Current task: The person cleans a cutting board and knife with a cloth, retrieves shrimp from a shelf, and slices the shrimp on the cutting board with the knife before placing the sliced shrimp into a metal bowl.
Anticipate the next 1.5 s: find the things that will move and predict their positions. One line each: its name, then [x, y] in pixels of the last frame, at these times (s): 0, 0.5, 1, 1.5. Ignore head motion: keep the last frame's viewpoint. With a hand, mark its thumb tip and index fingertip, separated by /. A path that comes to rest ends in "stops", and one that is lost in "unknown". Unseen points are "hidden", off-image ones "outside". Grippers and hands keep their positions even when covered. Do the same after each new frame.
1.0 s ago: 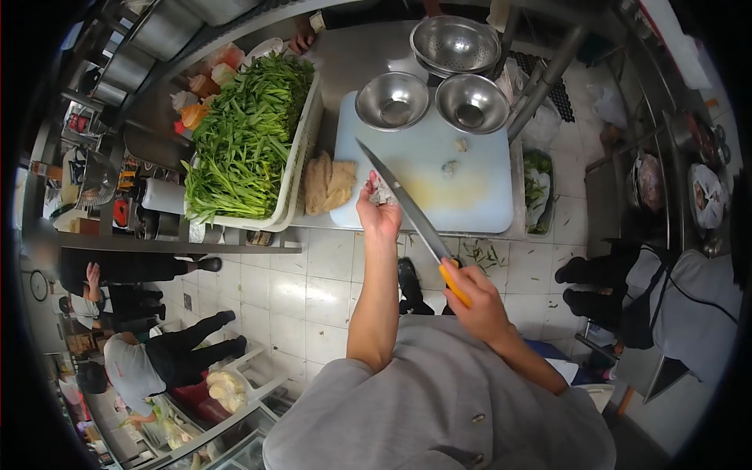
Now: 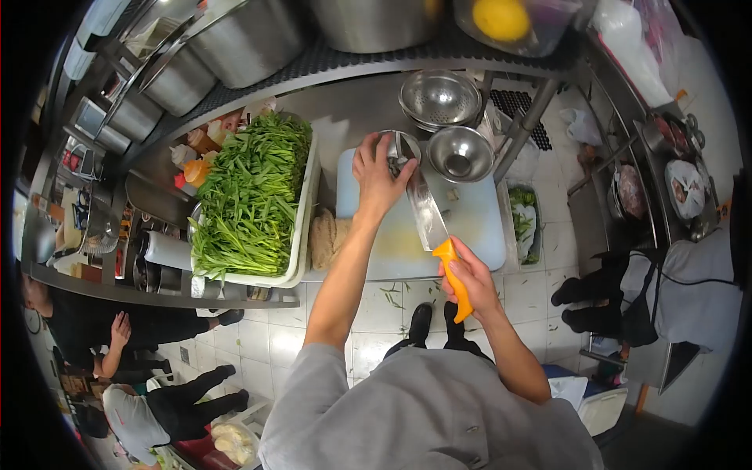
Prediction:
knife with orange handle: [435, 229] [449, 258] [427, 240] [427, 240]
left hand: [409, 161]/[385, 135] [366, 146]/[365, 127] [509, 197]/[511, 182] [560, 221]/[556, 215]
right hand: [451, 264]/[449, 237] [479, 309]/[473, 281] [534, 272]/[536, 251] [656, 204]/[660, 190]

